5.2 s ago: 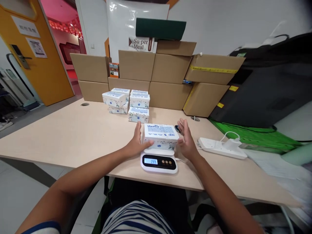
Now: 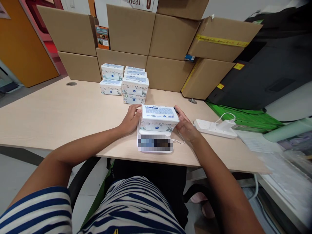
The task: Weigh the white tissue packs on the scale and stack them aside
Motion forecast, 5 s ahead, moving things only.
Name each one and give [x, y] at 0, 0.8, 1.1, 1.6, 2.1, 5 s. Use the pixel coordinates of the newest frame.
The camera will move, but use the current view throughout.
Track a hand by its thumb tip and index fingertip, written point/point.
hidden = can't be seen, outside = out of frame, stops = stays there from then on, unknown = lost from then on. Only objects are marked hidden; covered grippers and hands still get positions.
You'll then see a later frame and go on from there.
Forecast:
white tissue pack: [159, 118] [134, 105] stops
white tissue pack: [111, 87] [111, 87] [111, 87] [111, 87] [111, 87] [106, 97]
left hand: [140, 109]/[142, 106] [134, 105]/[138, 104] [132, 104]/[136, 102] [130, 103]/[135, 102] [131, 103]/[135, 102] [108, 104]/[102, 90]
right hand: [179, 114]/[173, 104] [190, 108]/[179, 101] [190, 107]/[180, 101] [190, 107]/[179, 101] [192, 106]/[178, 102] [191, 113]/[189, 102]

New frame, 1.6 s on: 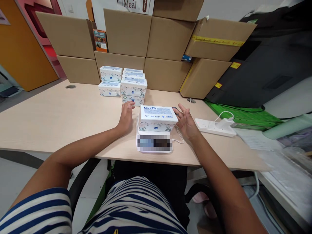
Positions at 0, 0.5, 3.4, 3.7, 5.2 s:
white tissue pack: [109, 89] [109, 89] [105, 99] [78, 106] [158, 118]
left hand: [129, 104]/[134, 103] [129, 104]/[134, 103] [108, 106]/[101, 92] [87, 102]/[78, 93] [138, 108]/[146, 102]
right hand: [188, 107]/[178, 101] [190, 106]/[177, 102] [189, 112]/[186, 102] [180, 107]/[178, 103] [194, 103]/[179, 98]

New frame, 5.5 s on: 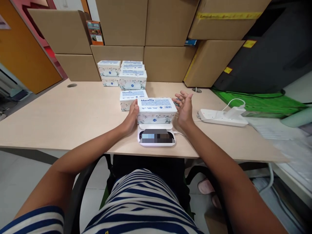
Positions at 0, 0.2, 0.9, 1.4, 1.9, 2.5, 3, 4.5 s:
white tissue pack: [156, 110] [156, 111] [157, 112] [156, 111] [137, 84] [130, 90] stops
white tissue pack: [109, 68] [109, 68] [109, 68] [109, 68] [109, 68] [109, 68] [109, 68] [72, 58]
left hand: [137, 103]/[143, 94] [139, 104]/[137, 95] [136, 104]/[134, 95] [141, 107]/[135, 97] [131, 99]/[128, 81] [123, 104]/[114, 89] [107, 86]/[94, 65] [82, 72]/[60, 32]
right hand: [193, 93]/[178, 89] [194, 93]/[179, 89] [191, 94]/[179, 90] [191, 93]/[173, 92] [145, 98]/[146, 78] [137, 95]/[138, 84] [170, 111]/[177, 91] [158, 120]/[156, 110]

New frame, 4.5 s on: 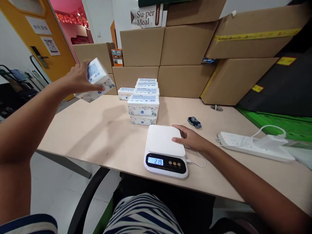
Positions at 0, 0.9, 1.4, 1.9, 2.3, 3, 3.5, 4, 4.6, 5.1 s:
white tissue pack: [97, 81] [179, 151] [178, 152] [178, 152] [178, 152] [178, 152] [178, 152] [178, 152] [177, 150] [129, 134]
left hand: [103, 90]/[91, 61] [192, 150]/[183, 121] [141, 122]/[145, 115] unknown
right hand: [170, 139]/[169, 126] [209, 120]/[211, 114] [229, 118]/[224, 111] [244, 122]/[225, 111] [244, 122]/[224, 112] [200, 127]/[208, 114] [198, 126]/[206, 113] [199, 126]/[207, 113] [194, 161]/[195, 125] [140, 139]/[142, 120]

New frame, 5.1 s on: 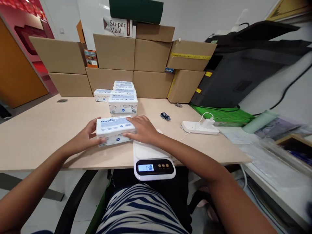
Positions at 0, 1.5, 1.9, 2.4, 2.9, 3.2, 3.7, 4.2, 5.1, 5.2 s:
white tissue pack: [116, 130] [123, 128] [121, 127] stops
white tissue pack: [102, 95] [102, 95] [102, 95] [102, 95] [102, 95] [102, 95] [102, 95] [105, 95] [72, 106] [65, 108]
left hand: [109, 141]/[105, 117] [118, 132]/[110, 115] [120, 133]/[117, 117] unknown
right hand: [125, 136]/[125, 119] [146, 123]/[147, 125] [144, 122]/[145, 123] [145, 124]/[145, 122] [145, 124]/[143, 123] [152, 117]/[150, 116] [185, 96]/[181, 96] [174, 105]/[174, 109] [160, 121]/[156, 118] [162, 121]/[159, 115]

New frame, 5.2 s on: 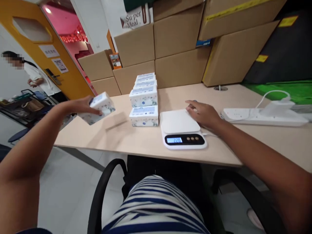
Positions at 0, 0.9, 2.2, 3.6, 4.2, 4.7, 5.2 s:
white tissue pack: [97, 108] [144, 105] [170, 114] [170, 114] [171, 113] [136, 101] [132, 108]
left hand: [102, 113]/[94, 103] [146, 116]/[145, 95] [153, 127]/[144, 106] [153, 127]/[152, 105] [161, 126]/[156, 106] [132, 120]/[119, 99] [115, 102]/[122, 103]
right hand: [186, 110]/[184, 104] [180, 115]/[176, 112] [219, 92]/[211, 88] [218, 94]/[199, 93] [200, 99]/[194, 100] [152, 108]/[158, 98] [149, 117]/[152, 111]

